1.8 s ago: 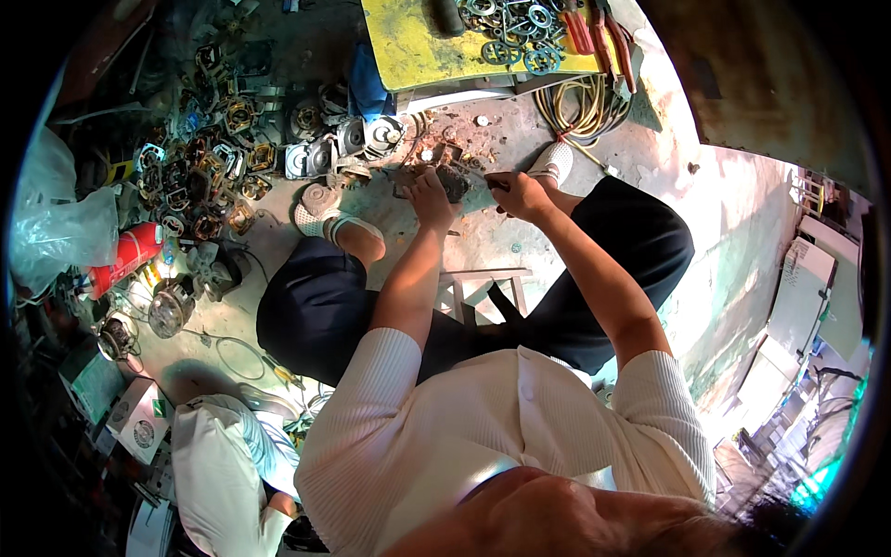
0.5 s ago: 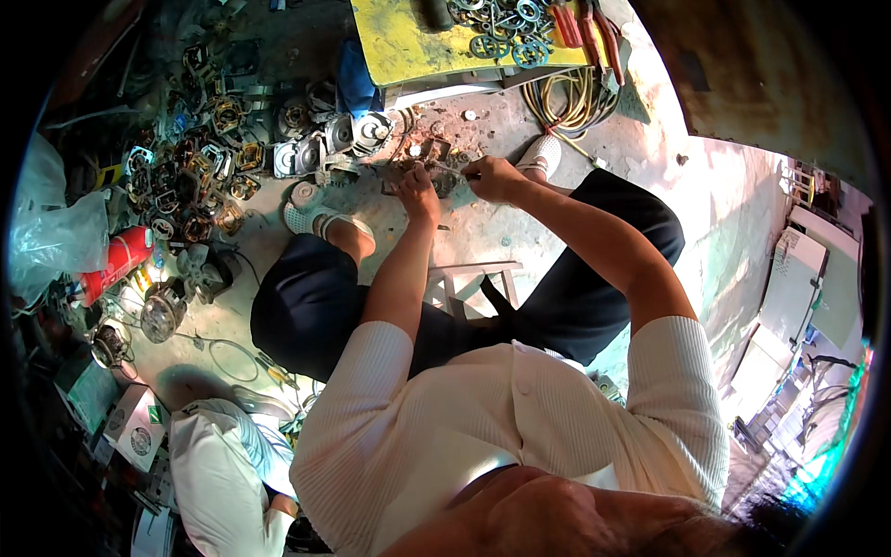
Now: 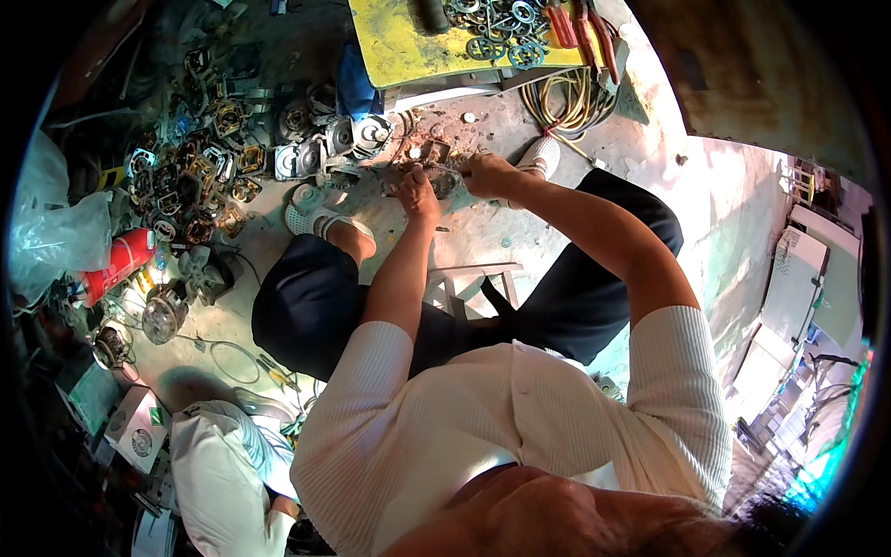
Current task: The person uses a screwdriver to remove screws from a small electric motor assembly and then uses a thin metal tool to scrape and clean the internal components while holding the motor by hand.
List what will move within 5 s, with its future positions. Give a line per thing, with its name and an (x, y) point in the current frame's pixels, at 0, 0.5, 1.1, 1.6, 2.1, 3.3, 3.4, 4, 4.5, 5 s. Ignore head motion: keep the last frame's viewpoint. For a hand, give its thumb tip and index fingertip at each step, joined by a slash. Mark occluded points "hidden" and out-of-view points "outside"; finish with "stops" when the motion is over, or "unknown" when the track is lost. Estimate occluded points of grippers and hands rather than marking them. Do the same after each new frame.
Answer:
dark-handled screwdriver: (455, 171) (432, 162) (469, 173) (469, 185) (472, 167) (481, 180) (479, 187) (478, 186) (476, 189) (463, 190)
right hand: (472, 182)/(464, 180) (425, 165)/(426, 162) (480, 195)/(475, 176) (480, 195)/(479, 185) (478, 170)/(483, 179) (486, 187)/(484, 178) (485, 196)/(482, 183) (493, 200)/(483, 186) (489, 206)/(476, 190) (462, 195)/(460, 187)

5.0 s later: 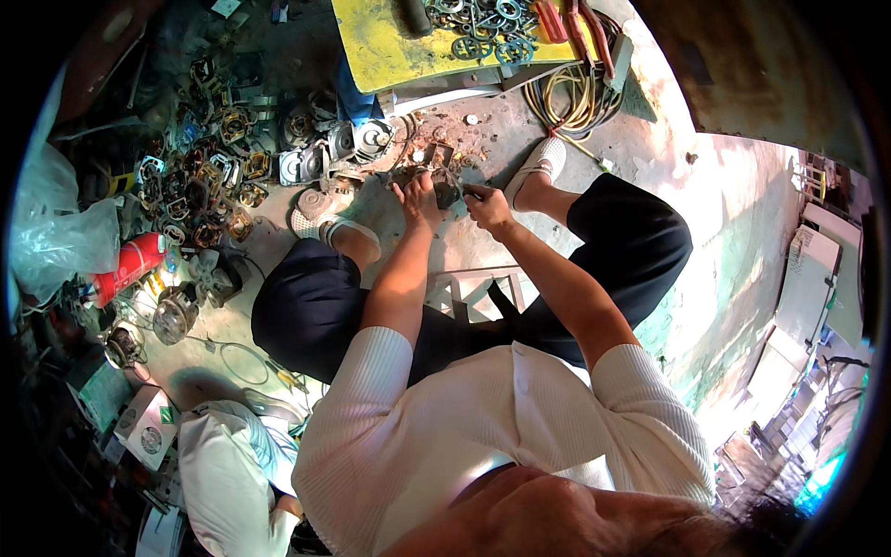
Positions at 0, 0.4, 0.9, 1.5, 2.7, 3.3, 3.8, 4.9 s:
small round electric motor assembly: (443, 191) (445, 186) (443, 185) (434, 181) (434, 182) (438, 175) (412, 162) (408, 156)
dark-handled screwdriver: (466, 189) (478, 191) (476, 191) (468, 189) (464, 181) (473, 192) (492, 206) (471, 195)
left hand: (446, 210)/(427, 171) (448, 207)/(428, 171) (446, 209)/(425, 170) (440, 203)/(417, 167) (438, 204)/(414, 164) (436, 194)/(419, 161) (403, 190)/(406, 134) (408, 183)/(400, 124)
right hand: (466, 195)/(464, 186) (486, 204)/(482, 191) (485, 204)/(478, 189) (472, 195)/(466, 191) (474, 190)/(466, 181) (479, 204)/(476, 186) (513, 237)/(504, 209) (497, 238)/(483, 197)

